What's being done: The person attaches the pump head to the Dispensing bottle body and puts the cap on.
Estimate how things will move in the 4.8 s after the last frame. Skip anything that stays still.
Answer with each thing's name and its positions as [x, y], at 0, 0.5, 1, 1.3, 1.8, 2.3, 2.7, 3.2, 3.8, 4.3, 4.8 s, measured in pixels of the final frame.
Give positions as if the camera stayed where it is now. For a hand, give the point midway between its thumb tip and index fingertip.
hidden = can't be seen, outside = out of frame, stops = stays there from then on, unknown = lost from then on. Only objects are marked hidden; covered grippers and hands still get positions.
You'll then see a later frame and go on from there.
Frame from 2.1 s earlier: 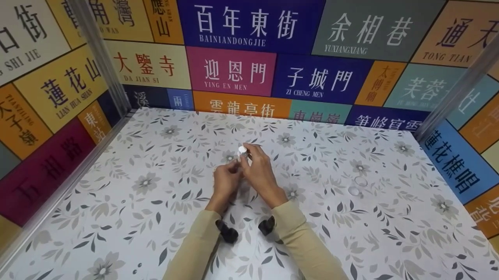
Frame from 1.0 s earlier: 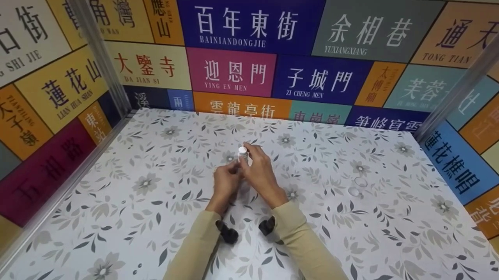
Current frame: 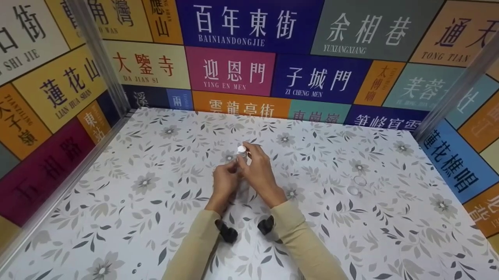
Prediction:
right hand: [246, 146] [246, 146] [246, 146] [246, 146] [246, 146] [245, 147] [245, 148] [246, 147] [268, 146] [290, 151] [308, 152]

